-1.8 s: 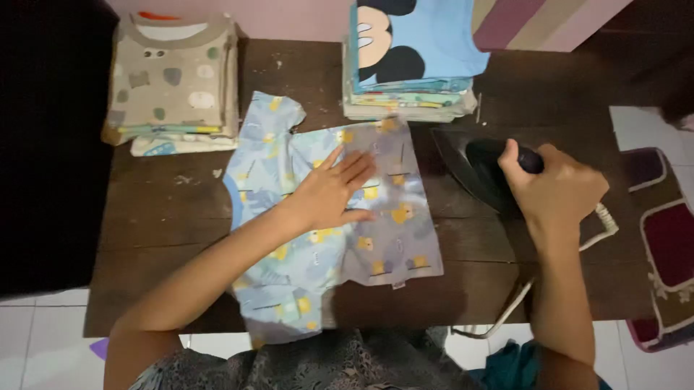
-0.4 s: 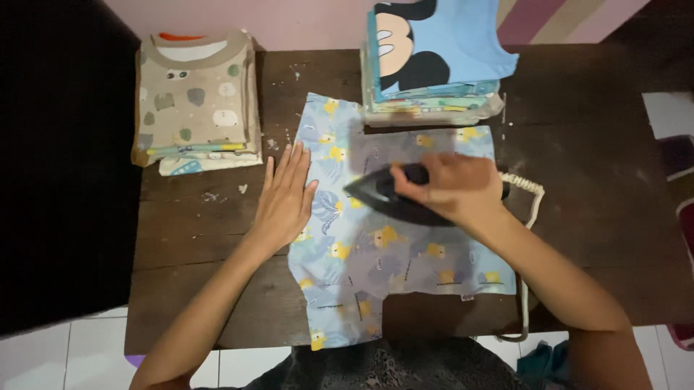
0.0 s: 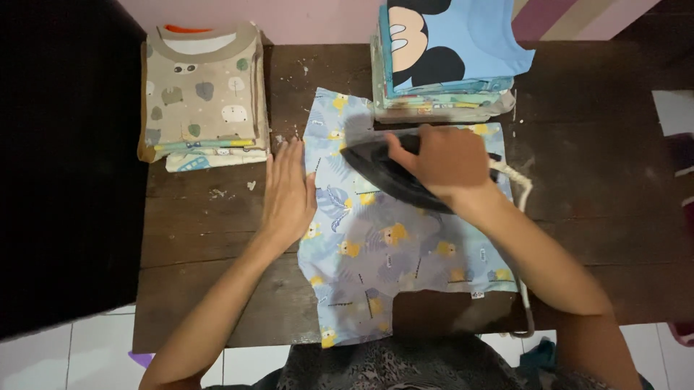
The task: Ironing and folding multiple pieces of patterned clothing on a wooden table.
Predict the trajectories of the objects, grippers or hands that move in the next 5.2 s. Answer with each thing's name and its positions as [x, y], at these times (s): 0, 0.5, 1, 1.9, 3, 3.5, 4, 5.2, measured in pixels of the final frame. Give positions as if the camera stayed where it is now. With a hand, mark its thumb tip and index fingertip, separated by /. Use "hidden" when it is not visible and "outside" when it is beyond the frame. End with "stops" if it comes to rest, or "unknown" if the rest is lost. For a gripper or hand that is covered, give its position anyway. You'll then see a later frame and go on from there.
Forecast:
black electric iron: [418, 168] [391, 167] [432, 167] [442, 166] [417, 162] [436, 199] [415, 162] [421, 232]
left hand: [311, 174]/[297, 142] [306, 173]/[304, 150] [306, 175]/[299, 150] [305, 180]/[309, 151] [303, 187]/[316, 159] [306, 185]/[317, 159] [304, 177]/[302, 144] [308, 185]/[318, 159]
right hand: [389, 139]/[427, 147] [372, 144]/[377, 136] [411, 139]/[442, 145] [423, 130]/[460, 140] [389, 129]/[425, 129] [413, 200]/[442, 180] [389, 132]/[426, 137] [393, 235]/[428, 224]

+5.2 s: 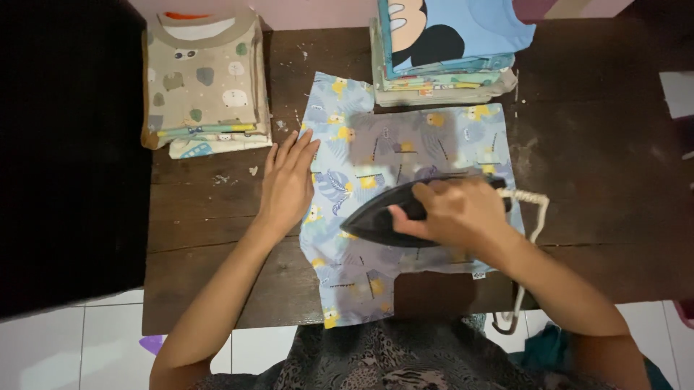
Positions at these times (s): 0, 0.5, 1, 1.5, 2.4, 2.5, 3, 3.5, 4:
black electric iron: [420, 213] [406, 223] [439, 211] [464, 224] [468, 210] [448, 198] [439, 148] [488, 163] [466, 170]
right hand: [392, 217]/[427, 206] [375, 228]/[420, 220] [419, 207]/[461, 201] [449, 236]/[476, 215] [445, 191]/[487, 192] [421, 181]/[461, 184] [414, 118]/[454, 122] [468, 146]/[499, 136] [445, 152]/[476, 147]

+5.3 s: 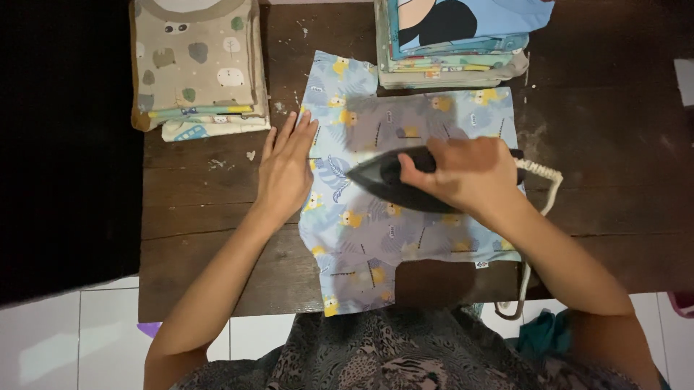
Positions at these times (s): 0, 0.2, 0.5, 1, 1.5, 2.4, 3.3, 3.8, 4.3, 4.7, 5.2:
black electric iron: [426, 179] [429, 196] [432, 156] [469, 130] [479, 175] [492, 198] [447, 171] [419, 191] [442, 193] [519, 164] [569, 159]
right hand: [405, 165]/[444, 163] [404, 198]/[442, 185] [403, 138]/[436, 131] [449, 107]/[488, 104] [458, 172]/[488, 149] [474, 203]/[503, 181] [416, 159]/[455, 158] [385, 200]/[432, 191] [407, 196]/[450, 193] [506, 121]/[545, 139] [574, 117]/[603, 140]

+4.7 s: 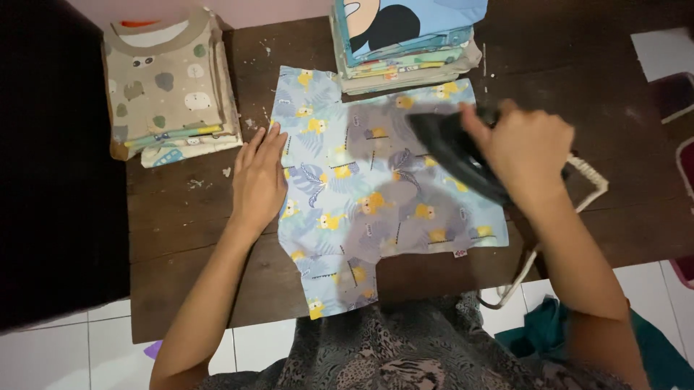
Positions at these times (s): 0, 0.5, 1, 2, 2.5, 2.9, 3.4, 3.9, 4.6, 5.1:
black electric iron: [483, 153] [533, 143] [540, 144] [553, 143] stops
light blue shirt with yellow animal print: [380, 181] [381, 181] [377, 178] [373, 179] [369, 158] [373, 173] [378, 174] [379, 175] [390, 195] [394, 196]
left hand: [276, 162]/[282, 136] [277, 163]/[283, 136] [282, 159]/[290, 139] [303, 255]/[306, 249] [294, 204]/[259, 162] [291, 231]/[262, 194] [296, 118]/[280, 105] [297, 93]/[289, 91] [279, 220]/[300, 222] [279, 181]/[296, 168]
right hand: [466, 113]/[507, 127] [533, 102]/[565, 121] [542, 104]/[572, 107] [476, 221]/[471, 211] [471, 168]/[488, 145] [481, 186]/[485, 170] [458, 133]/[449, 110] [468, 125]/[460, 115] [479, 177]/[480, 165] [376, 227]/[358, 187]

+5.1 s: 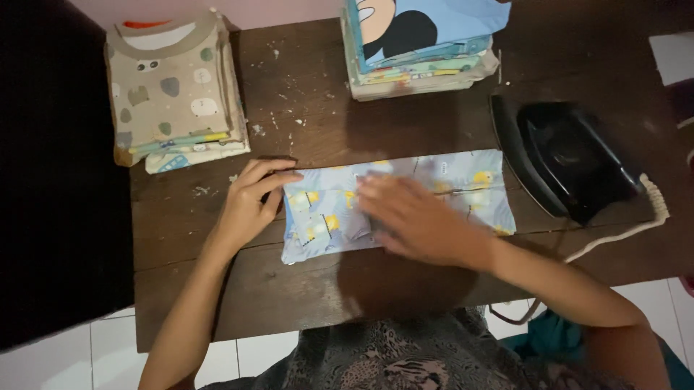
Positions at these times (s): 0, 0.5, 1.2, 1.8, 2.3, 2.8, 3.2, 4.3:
light blue shirt with yellow animal print: [395, 205] [393, 200] [403, 189] [382, 190] [383, 186] [375, 186] [378, 187] [339, 146]
left hand: [278, 191]/[296, 177] [259, 184]/[280, 175] [266, 180]/[283, 169] [326, 196]/[338, 170] [358, 213]/[351, 162] [348, 219]/[338, 171] [351, 225]/[333, 173] [241, 139]/[318, 115]
right hand: [377, 238]/[358, 198] [444, 183]/[455, 168] [498, 146]/[516, 159] [361, 165]/[370, 152] [402, 153]/[405, 151] [380, 205]/[380, 143] [409, 169]/[434, 157] [389, 96]/[394, 68]

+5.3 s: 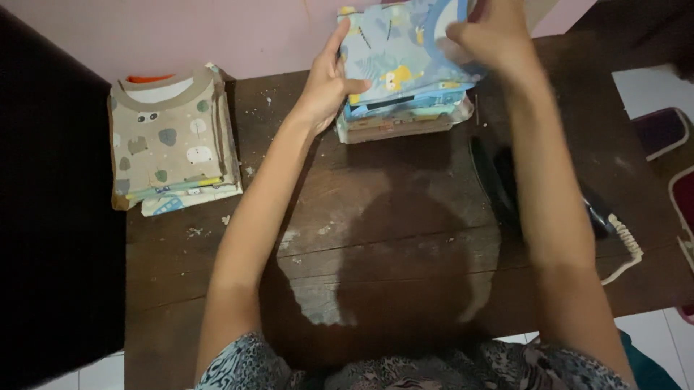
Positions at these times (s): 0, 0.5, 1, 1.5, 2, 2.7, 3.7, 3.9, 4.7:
light blue shirt with yellow animal print: [410, 52] [394, 53] stops
beige bear-print shirt: [165, 133] [165, 133] [165, 133] [148, 115] [258, 163] [362, 208] [369, 227] [367, 230] [366, 205]
left hand: [370, 86]/[350, 18] [352, 96]/[329, 44] [188, 184]/[178, 172] [168, 195]/[167, 186] [197, 196]/[177, 175] [339, 207]/[356, 207] [266, 212]/[255, 196] [275, 242]/[276, 211] [255, 150]/[259, 148]
right hand: [452, 48]/[452, 22] [375, 80]/[394, 26] [232, 122]/[220, 104] [151, 150]/[143, 138] [273, 120]/[260, 126] [351, 213]/[360, 155] [462, 199]/[476, 154] [459, 209]/[445, 177] [446, 147]/[447, 130]

